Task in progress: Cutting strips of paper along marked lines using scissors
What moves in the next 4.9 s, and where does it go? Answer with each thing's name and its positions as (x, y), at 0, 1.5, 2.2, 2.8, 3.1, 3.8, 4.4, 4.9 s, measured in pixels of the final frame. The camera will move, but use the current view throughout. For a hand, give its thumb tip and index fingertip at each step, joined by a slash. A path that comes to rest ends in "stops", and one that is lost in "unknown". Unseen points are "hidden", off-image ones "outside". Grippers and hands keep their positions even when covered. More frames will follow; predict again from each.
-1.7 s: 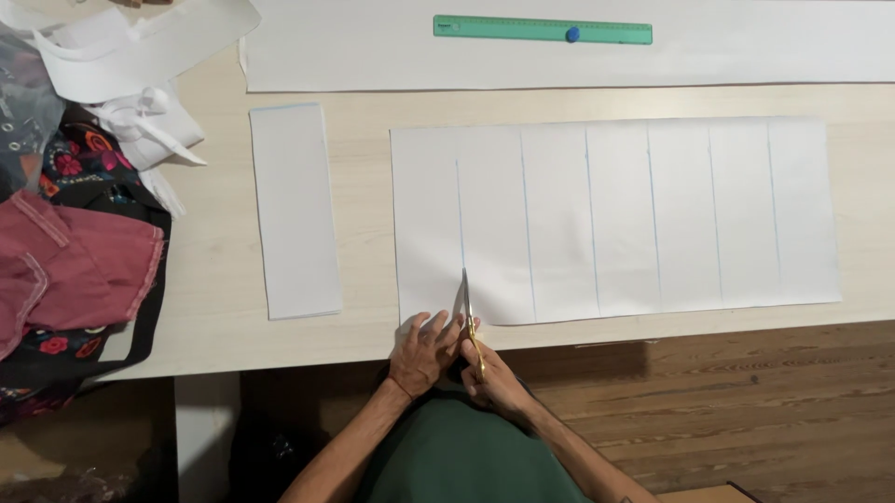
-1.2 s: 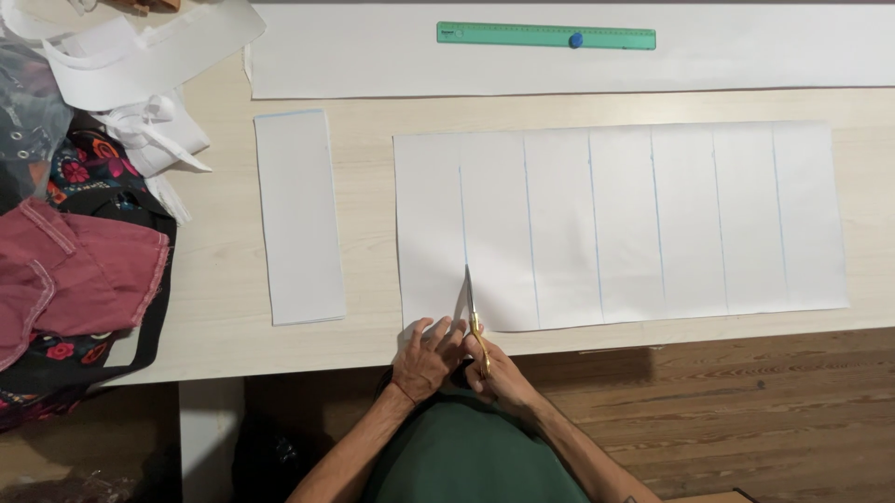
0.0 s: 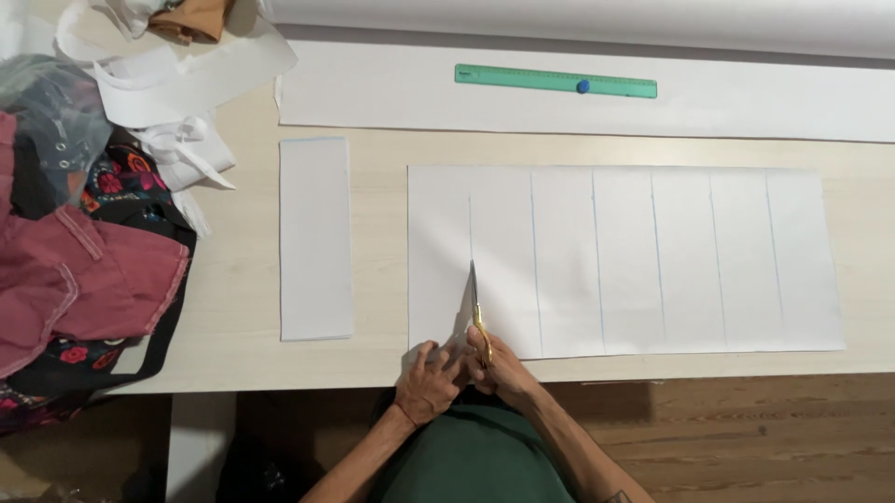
gold-handled scissors: (477, 314) (478, 273) (477, 256) (476, 236) (475, 225) (473, 203) (517, 232) (556, 301)
left hand: (463, 373)/(470, 358) (470, 380)/(473, 366) (472, 363)/(480, 355) (472, 361)/(480, 355) (474, 359)/(480, 353) (473, 358)/(482, 351) (463, 357)/(445, 312) (417, 271)/(403, 241)
right hand: (469, 324)/(475, 350) (468, 282)/(479, 307) (468, 263)/(477, 288) (466, 241)/(476, 268) (465, 230)/(474, 257) (463, 206)/(474, 232) (515, 243)/(502, 265) (524, 319)/(536, 320)

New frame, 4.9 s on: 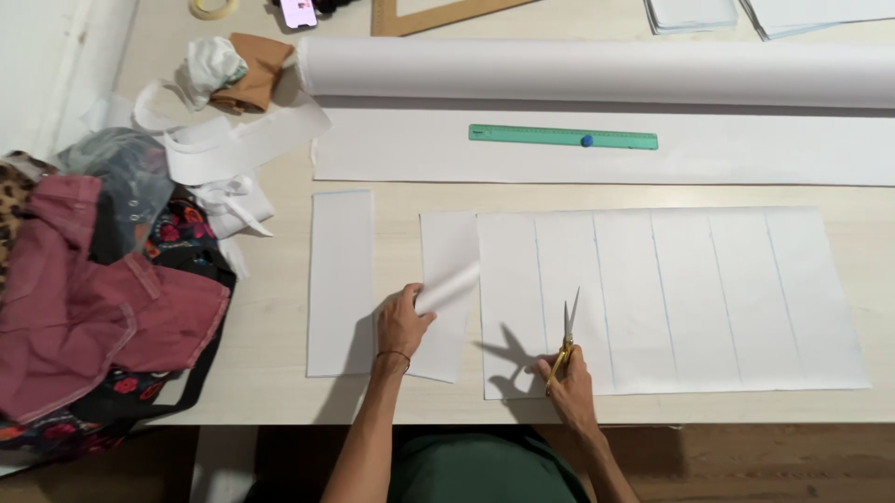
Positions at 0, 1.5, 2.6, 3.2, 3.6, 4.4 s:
gold-handled scissors: (568, 342) (563, 337) (538, 335) (543, 347) (538, 422) (517, 438)
white sheet with blue lines: (663, 300) (663, 300) (663, 300) (663, 300) (663, 300) (621, 287)
white paper strip: (445, 296) (350, 282) (349, 279) (350, 283) (348, 274) (348, 274)
left hand: (434, 314)/(420, 285) (380, 247)/(344, 227) (380, 243)/(345, 224) (385, 247)/(345, 224) (402, 256)/(362, 229) (503, 390)/(501, 393)
right hand: (537, 360)/(550, 362) (537, 354)/(549, 362) (512, 354)/(525, 361) (514, 362)/(526, 372) (538, 444)/(533, 463) (510, 462)/(521, 482)

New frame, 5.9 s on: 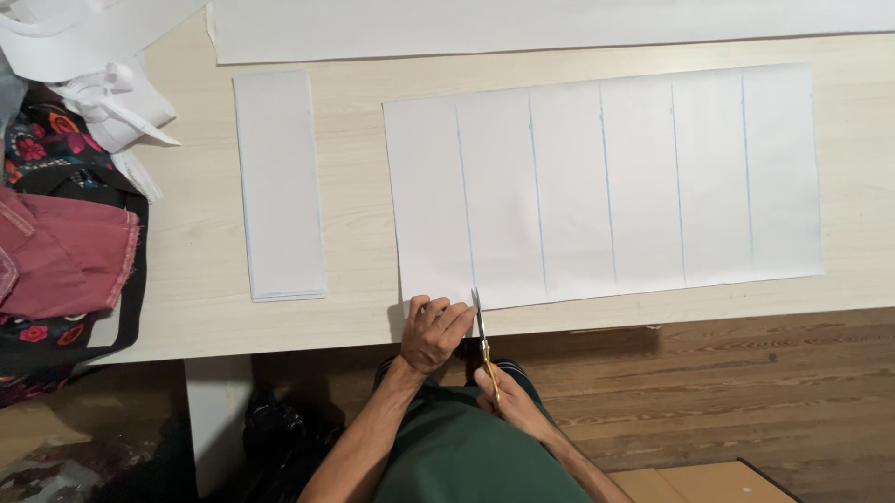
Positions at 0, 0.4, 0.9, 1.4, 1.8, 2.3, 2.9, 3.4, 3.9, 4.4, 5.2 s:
gold-handled scissors: (485, 345) (485, 336) (482, 320) (480, 307) (478, 304) (485, 301) (478, 294) (477, 284) (474, 276) (471, 257) (470, 229)
left hand: (469, 307)/(472, 310) (465, 309)/(471, 312) (464, 313)/(468, 315) (467, 316)/(464, 321) (467, 321)/(467, 315) (476, 332)/(472, 311) (459, 335)/(465, 314) (448, 330)/(457, 315) (458, 333)/(461, 315) (467, 334)/(466, 328) (471, 331)/(471, 324)
right hand: (474, 369)/(489, 388) (475, 357)/(489, 376) (476, 340)/(482, 363) (472, 320)/(457, 333) (474, 312)/(461, 336) (499, 304)/(487, 332) (471, 306)/(460, 329) (469, 296)/(464, 316) (466, 292)/(472, 314) (464, 271)/(476, 297) (459, 245)/(479, 270)

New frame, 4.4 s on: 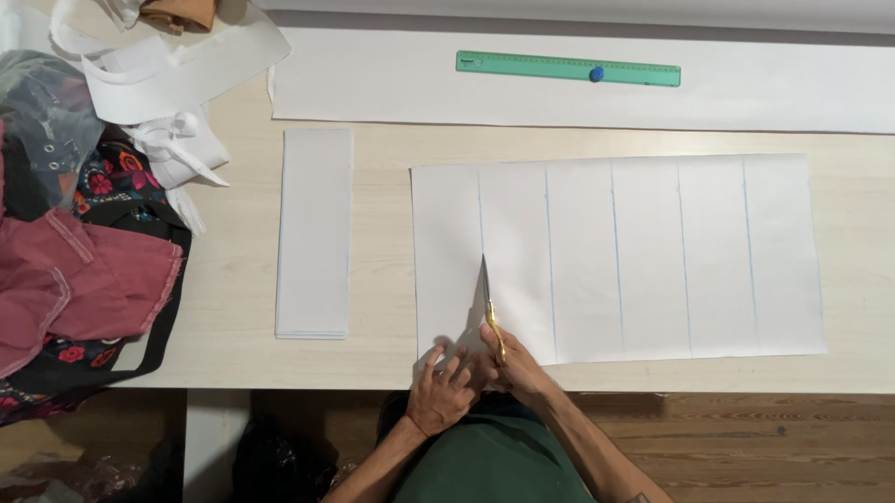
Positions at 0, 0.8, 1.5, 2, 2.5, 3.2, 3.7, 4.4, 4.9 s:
gold-handled scissors: (489, 310) (490, 284) (490, 260) (490, 243) (487, 227) (482, 200) (504, 219) (575, 422) (564, 400)
white sheet with blue lines: (617, 258) (617, 251) (617, 251) (617, 251) (617, 251) (617, 251) (617, 251) (655, 255) (659, 255)
left hand: (478, 384)/(478, 378) (483, 381)/(483, 374) (490, 376)/(496, 360) (490, 374)/(497, 357) (488, 374)/(496, 356) (487, 375)/(494, 357) (486, 385)/(490, 353) (544, 360)/(538, 350) (549, 350)/(554, 356)
right hand: (481, 323)/(491, 349) (479, 298)/(496, 323) (480, 272)/(491, 297) (479, 254)/(490, 278) (476, 236)/(489, 262) (473, 208)/(486, 236) (506, 229)/(497, 257) (575, 443)/(579, 462) (558, 420)/(568, 440)

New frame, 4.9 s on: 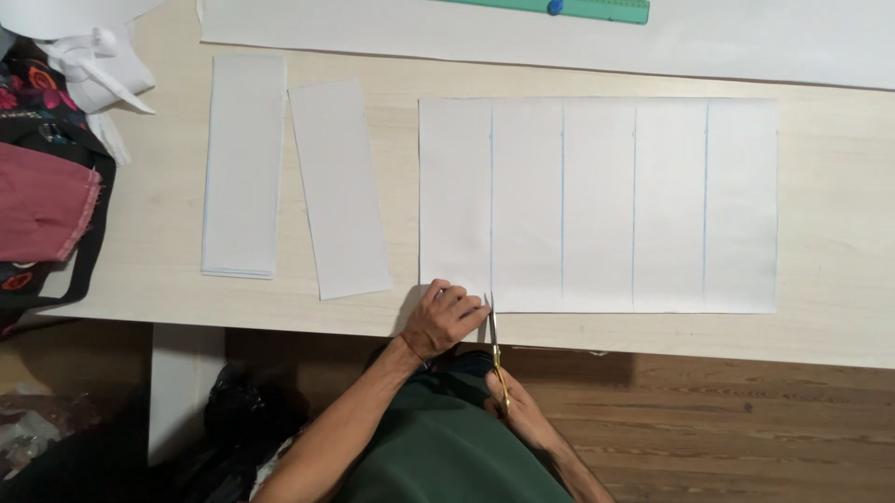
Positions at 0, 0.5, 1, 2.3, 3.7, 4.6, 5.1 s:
gold-handled scissors: (496, 354) (498, 351) (500, 343) (487, 335) (479, 309) (472, 290) (477, 296)
white sheet with blue lines: (597, 205) (599, 203) (605, 200) (593, 197) (580, 197) (573, 194) (578, 205)
left hand: (478, 300)/(483, 306) (478, 302)/(484, 307) (481, 305)/(483, 309) (470, 299)/(480, 300) (459, 304)/(464, 307) (458, 300)/(445, 313) (457, 327)/(465, 306)
right hand: (487, 373)/(497, 393) (489, 371)/(497, 393) (490, 364)/(495, 386) (476, 352)/(484, 376) (466, 322)/(450, 324) (459, 301)/(453, 322) (477, 300)/(459, 323)

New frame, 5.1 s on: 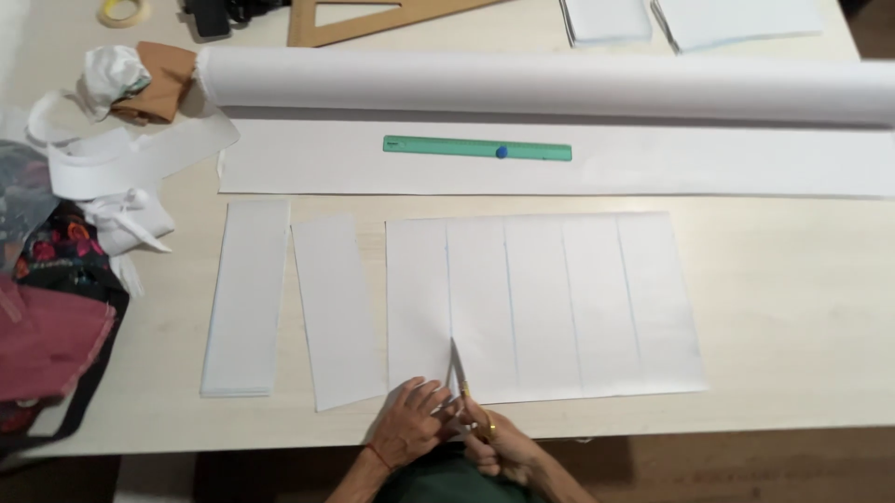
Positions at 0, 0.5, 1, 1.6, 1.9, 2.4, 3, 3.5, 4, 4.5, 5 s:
gold-handled scissors: (464, 393) (462, 393) (460, 387) (458, 375) (458, 368) (457, 354) (456, 337) (455, 324) (451, 305) (451, 292) (447, 277)
left hand: (448, 427)/(454, 404) (445, 423)/(452, 401) (436, 427)/(442, 418) (435, 426)/(444, 416) (439, 427)/(448, 415) (448, 434)/(432, 433) (457, 446)/(440, 432) (465, 440)/(454, 417) (452, 412)/(455, 405) (457, 402)/(458, 396) (452, 404)/(459, 394)
right hand: (465, 396)/(450, 421) (455, 405)/(449, 432) (450, 395)/(445, 421) (450, 385)/(444, 409) (450, 380)/(444, 404) (449, 366)/(446, 388) (446, 347)/(449, 370) (444, 332)/(450, 354) (441, 314)/(456, 339) (441, 301)/(455, 326) (438, 286)/(453, 311)

